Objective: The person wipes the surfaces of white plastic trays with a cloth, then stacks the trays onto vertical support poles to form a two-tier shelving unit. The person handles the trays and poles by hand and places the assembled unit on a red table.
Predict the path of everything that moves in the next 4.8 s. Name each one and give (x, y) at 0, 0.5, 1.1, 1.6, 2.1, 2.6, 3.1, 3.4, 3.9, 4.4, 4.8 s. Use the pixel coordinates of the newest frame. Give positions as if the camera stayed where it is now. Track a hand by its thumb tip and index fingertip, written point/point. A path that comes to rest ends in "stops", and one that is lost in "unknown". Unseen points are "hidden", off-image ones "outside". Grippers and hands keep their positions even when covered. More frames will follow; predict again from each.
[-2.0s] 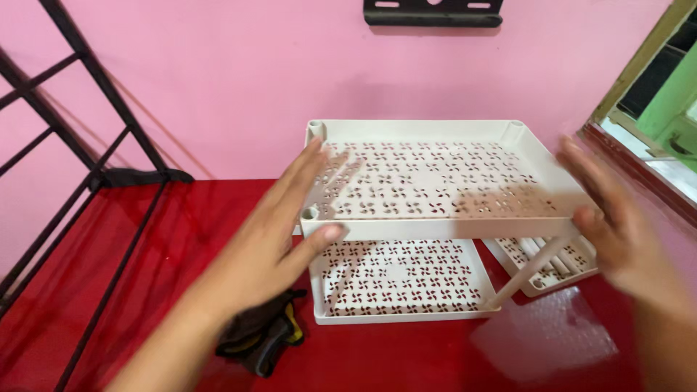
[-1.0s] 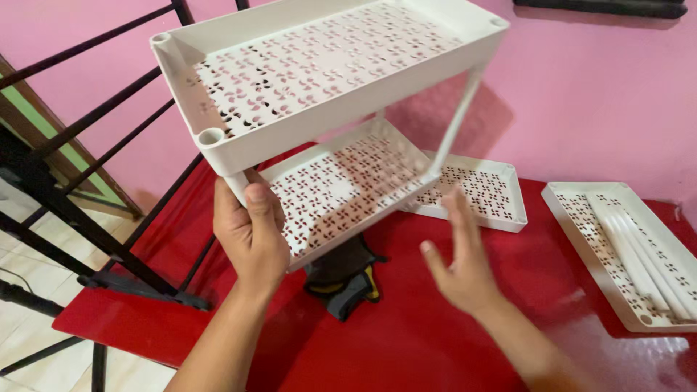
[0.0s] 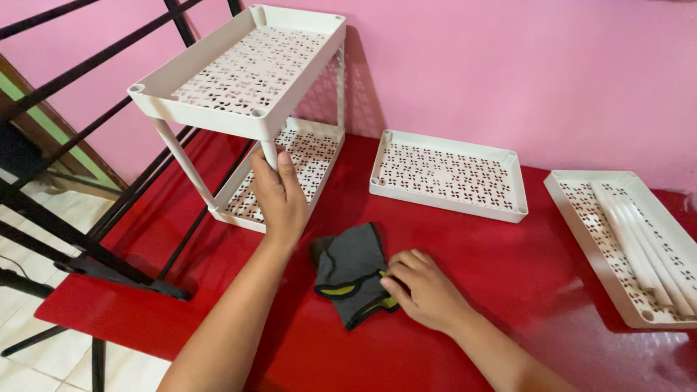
white two-tier plastic shelf unit: (259, 120) (257, 124) (270, 128) (280, 129) (296, 123) (308, 125) (305, 121) (306, 123) (291, 77) (591, 133) outside
empty white perforated tray: (448, 176) (448, 176) (448, 176) (459, 218) (446, 258) (441, 254) stops
white perforated tray holding poles: (629, 245) (629, 245) (629, 245) (629, 245) (629, 245) (660, 251) (580, 238) (577, 242) (631, 259) stops
gray and yellow cloth: (355, 274) (364, 273) (384, 342) stops
left hand: (283, 155)/(280, 149) (288, 176)/(271, 157) (296, 183)/(299, 179) (308, 185)/(289, 166) (328, 133)/(297, 110) (301, 129)/(283, 120) (296, 155)/(243, 139) (296, 157)/(260, 130) (242, 134)/(189, 109) (381, 115)/(355, 69) (563, 131)/(567, 71)
right hand: (385, 284)/(392, 281) (382, 306)/(373, 271) (462, 232)/(478, 202) (474, 243)/(482, 254) (502, 255)/(507, 255) (600, 273)/(617, 247) (536, 248)/(528, 235) (518, 244)/(513, 232) (493, 172)/(518, 126) outside outside

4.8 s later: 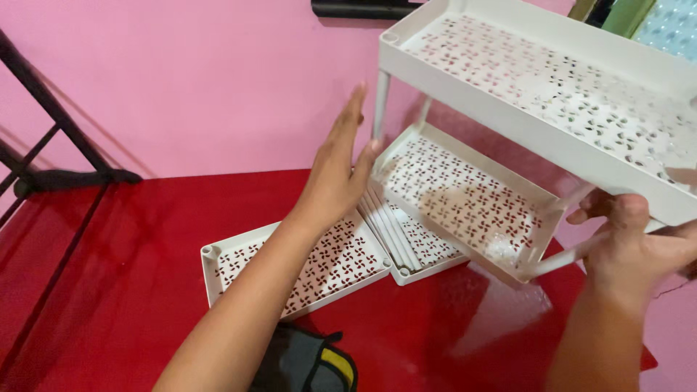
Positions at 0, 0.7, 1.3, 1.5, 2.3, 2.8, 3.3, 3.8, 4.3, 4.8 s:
white two-tier plastic shelf unit: (512, 147) (517, 158) (470, 159) stops
empty white perforated tray: (303, 267) (285, 265) (287, 274) (286, 272) (261, 300) (274, 284) (292, 277) (303, 284) (301, 296) (306, 245)
white perforated tray holding poles: (408, 240) (408, 240) (408, 240) (353, 225) (315, 208) (271, 193) (266, 188) stops
gray and yellow cloth: (307, 362) (307, 362) (307, 362) (307, 362) (307, 362) (307, 362) (307, 362) (307, 362) (331, 376) (422, 217)
left hand: (377, 142)/(365, 91) (328, 314)/(338, 273) (310, 333)/(323, 315) (304, 324)/(315, 307) (255, 368)/(266, 355) (283, 350)/(293, 339) (259, 270)/(258, 240) (252, 265)/(254, 239) (241, 262)/(241, 257) (259, 263)/(249, 230)
right hand: (621, 200)/(630, 179) (570, 169)/(618, 161) (466, 239)/(483, 222) (388, 277)/(394, 251) (392, 266)/(370, 244) (367, 213)/(356, 208) (360, 262)/(354, 244) (344, 347)/(331, 325) (349, 378)/(340, 365) (433, 215)/(449, 197)

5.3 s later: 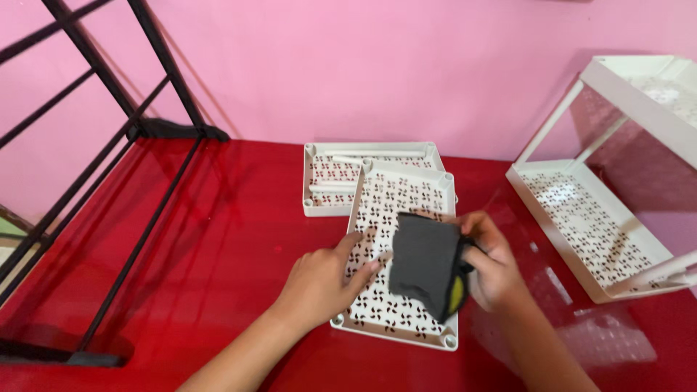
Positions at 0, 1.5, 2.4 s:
empty white perforated tray: (399, 250) (396, 266) (396, 266)
gray and yellow cloth: (428, 265) (418, 220) (421, 206)
left hand: (374, 267)/(355, 237) (398, 223)/(406, 183) (395, 196)/(403, 166)
right hand: (458, 251)/(466, 229) (445, 187)/(442, 190) (453, 206)/(443, 181)

